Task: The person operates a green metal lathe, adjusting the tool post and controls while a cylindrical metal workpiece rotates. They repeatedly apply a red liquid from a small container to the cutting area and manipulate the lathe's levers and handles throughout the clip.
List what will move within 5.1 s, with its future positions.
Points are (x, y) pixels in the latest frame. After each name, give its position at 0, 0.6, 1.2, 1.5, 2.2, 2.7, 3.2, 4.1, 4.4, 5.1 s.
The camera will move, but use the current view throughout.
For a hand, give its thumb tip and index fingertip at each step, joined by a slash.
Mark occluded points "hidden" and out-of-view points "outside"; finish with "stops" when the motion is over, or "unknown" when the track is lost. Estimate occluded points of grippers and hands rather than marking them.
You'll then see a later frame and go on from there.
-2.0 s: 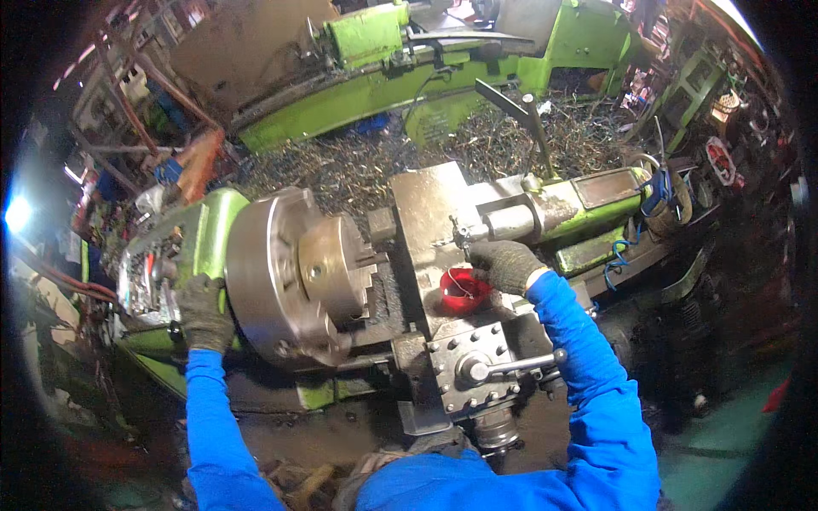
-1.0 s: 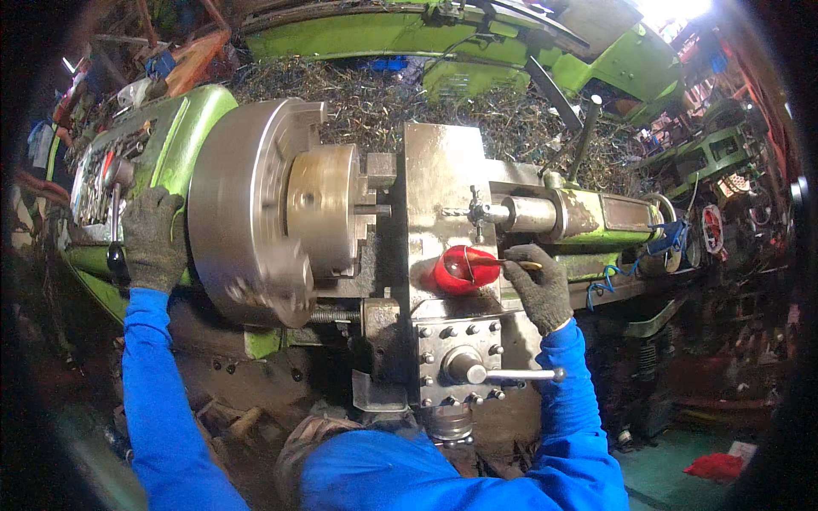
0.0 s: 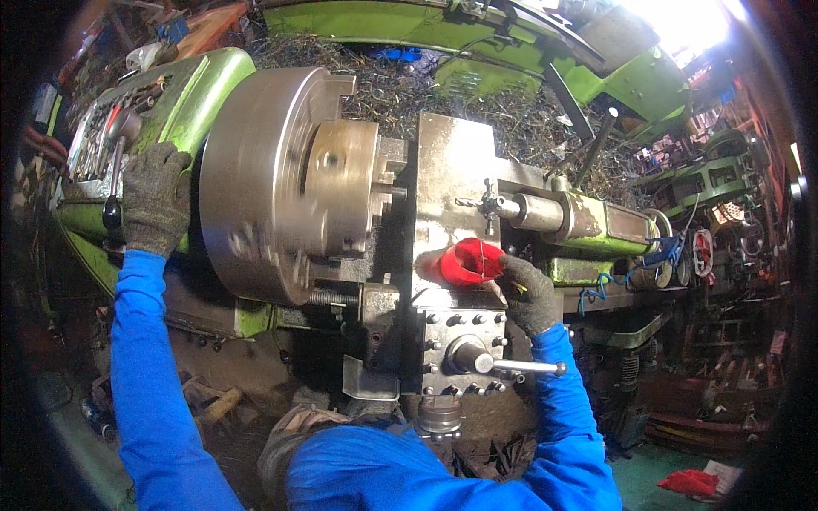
small red-handled brush: (501, 272) (505, 271) (502, 269) (502, 272) (545, 248) (496, 190) (489, 201) (554, 248) (501, 261) (491, 261)
right hand: (501, 284)/(503, 264) (503, 282)/(507, 262) (505, 273)/(501, 259) (505, 280)/(499, 261) (544, 243)/(545, 238) (490, 184)/(489, 186) (483, 198)/(486, 194) (562, 243)/(562, 238) (499, 263)/(500, 252) (490, 266)/(491, 254)

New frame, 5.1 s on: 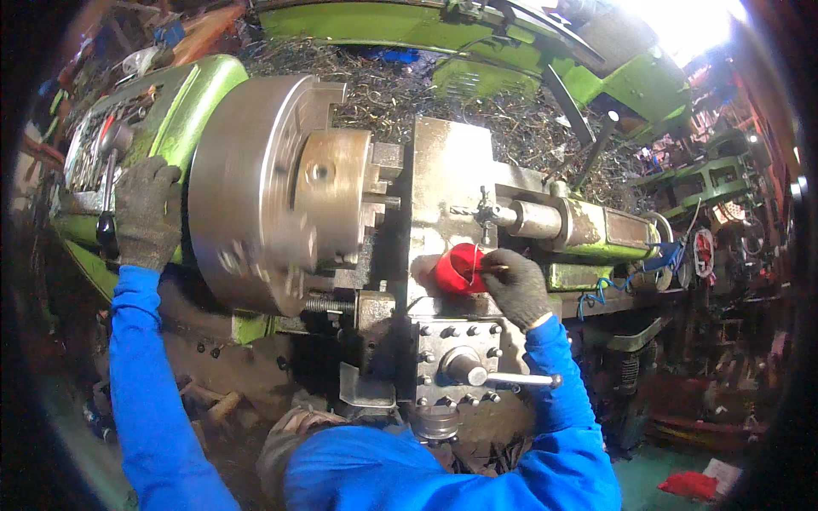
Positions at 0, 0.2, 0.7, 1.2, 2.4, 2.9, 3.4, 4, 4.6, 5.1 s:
small red-handled brush: (486, 268) (516, 269) (506, 276) (513, 271) (502, 196) (497, 198) (496, 201) (499, 198) (432, 188) (432, 186)
right hand: (485, 274)/(486, 261) (526, 264)/(527, 257) (510, 282)/(512, 272) (512, 276)/(511, 268) (500, 188)/(499, 190) (492, 192)/(491, 196) (496, 194)/(497, 192) (505, 194)/(498, 195) (429, 184)/(427, 186) (423, 178)/(423, 191)

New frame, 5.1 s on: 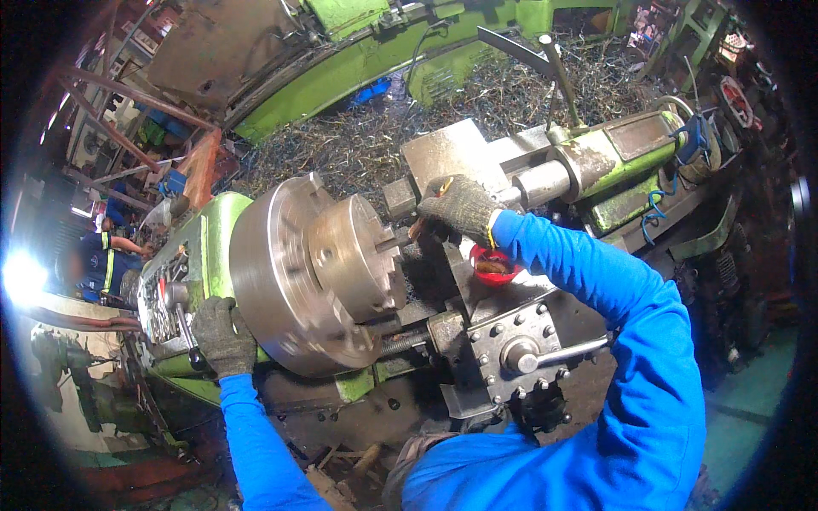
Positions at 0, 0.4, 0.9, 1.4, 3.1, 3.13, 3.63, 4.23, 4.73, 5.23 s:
small red-handled brush: (428, 211) (430, 211) (431, 207) (429, 201) (429, 198) (427, 197) (522, 251) (517, 264) (502, 271) (502, 271)
left hand: (235, 314)/(230, 304) (235, 312)/(229, 303) (236, 311)/(229, 304) (236, 313)/(230, 304) (234, 307)/(229, 301) (234, 310)/(229, 303) (235, 309)/(229, 303) (236, 305)/(231, 305) (271, 365)/(262, 354) (497, 403)/(471, 393)
right hand: (416, 209)/(424, 218) (425, 202)/(428, 212) (423, 198)/(429, 211) (417, 191)/(430, 215) (416, 194)/(428, 205) (418, 191)/(431, 204) (527, 248)/(531, 237) (539, 263)/(525, 236) (644, 387)/(647, 380) (700, 235)/(702, 226)

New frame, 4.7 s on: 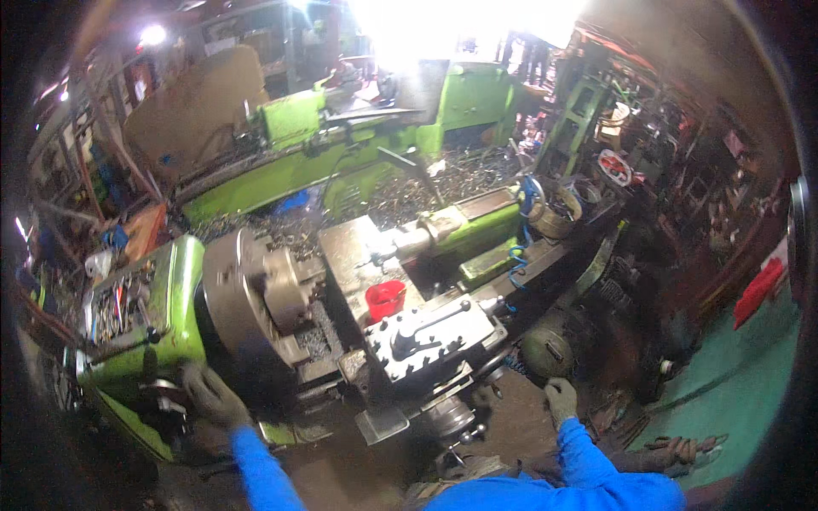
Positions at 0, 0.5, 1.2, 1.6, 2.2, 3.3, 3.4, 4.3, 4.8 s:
blue air blow gun: (528, 194) (528, 194) (558, 192) (649, 245) (569, 347) (628, 240) (606, 232) (565, 206) (552, 245)
left hand: (210, 366)/(202, 359) (399, 383)/(376, 377) (386, 363)/(369, 355) (390, 352)/(376, 350) (393, 345)/(376, 331) (373, 355)/(358, 341) (367, 360)/(352, 345) (358, 383)/(339, 370) (366, 376)/(348, 361)
right hand: (548, 384)/(550, 380) (555, 259)/(558, 254) (545, 201)/(542, 202) (628, 250)/(628, 242) (560, 359)/(555, 348) (616, 246)/(621, 240) (598, 238)/(601, 233) (553, 210)/(553, 206) (542, 256)/(539, 248)

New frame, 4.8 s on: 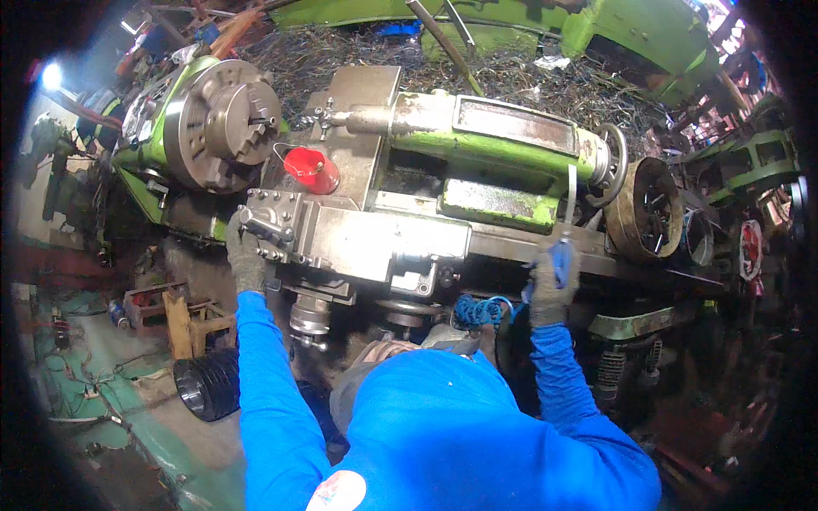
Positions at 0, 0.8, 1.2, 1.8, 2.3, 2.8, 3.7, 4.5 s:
blue air blow gun: (561, 259) (279, 313) (209, 215) (260, 228) (238, 211) (511, 290) (384, 236) (415, 255)
left hand: (249, 231)/(245, 209) (265, 226)/(259, 211) (269, 224)/(257, 208) (271, 225)/(258, 209) (269, 245)/(244, 222) (305, 370)/(305, 368) (289, 358)/(291, 354) (289, 324)/(285, 313)
right hand: (545, 258)/(555, 245) (342, 310)/(348, 273) (247, 201)/(252, 164) (333, 267)/(349, 217) (273, 221)/(269, 177) (531, 281)/(551, 246) (393, 233)/(410, 227) (424, 279)/(448, 249)

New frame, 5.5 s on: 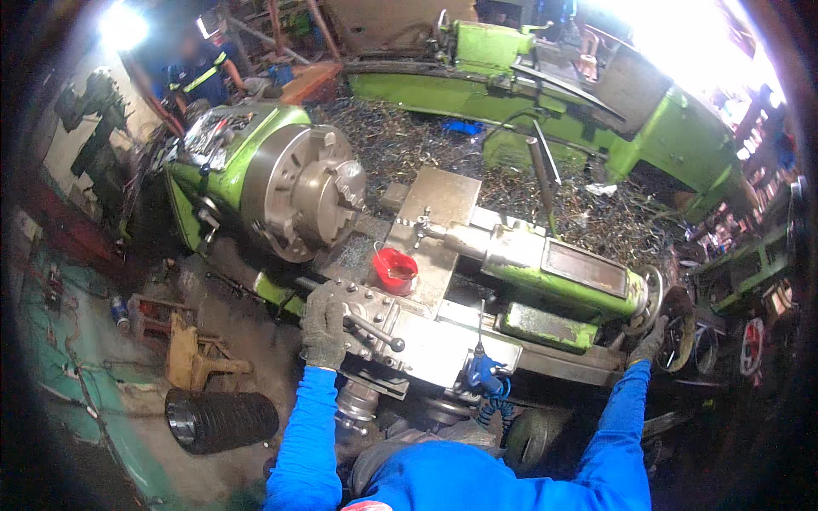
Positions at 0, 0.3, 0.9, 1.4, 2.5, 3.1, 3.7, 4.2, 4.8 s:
green lathe tailstock: (565, 273) (564, 271) (549, 264) (547, 267) (545, 273) (552, 266) (549, 273) (543, 274) (535, 269)
left hand: (336, 304)/(331, 287) (334, 305)/(326, 289) (354, 312)/(337, 291) (338, 309)/(329, 291) (330, 314)/(322, 295) (332, 306)/(329, 291) (324, 304)/(325, 291) stops
right hand: (664, 317)/(652, 311) (669, 319)/(654, 310) (668, 306)/(654, 299) (650, 312)/(644, 307) (644, 301)/(642, 295) (648, 315)/(646, 309) (641, 313)/(637, 308) (637, 299)/(631, 294) (654, 349)/(645, 348)

